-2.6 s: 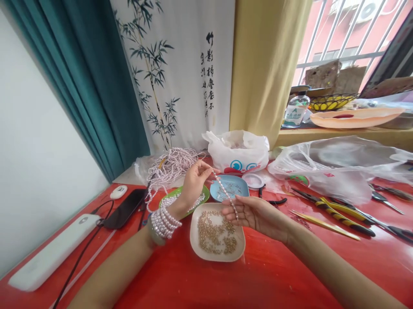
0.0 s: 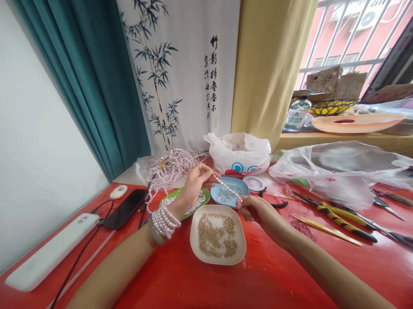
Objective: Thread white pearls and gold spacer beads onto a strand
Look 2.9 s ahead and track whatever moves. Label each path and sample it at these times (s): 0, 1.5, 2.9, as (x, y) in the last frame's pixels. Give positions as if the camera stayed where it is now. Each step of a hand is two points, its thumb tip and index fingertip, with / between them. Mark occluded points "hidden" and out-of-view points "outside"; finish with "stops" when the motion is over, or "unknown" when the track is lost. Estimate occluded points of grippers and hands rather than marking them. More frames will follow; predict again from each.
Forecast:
pearl and gold bead strand: (229, 189) (236, 193) (239, 199)
left hand: (214, 170)/(211, 173) (218, 176)/(216, 178) (226, 183)/(222, 185)

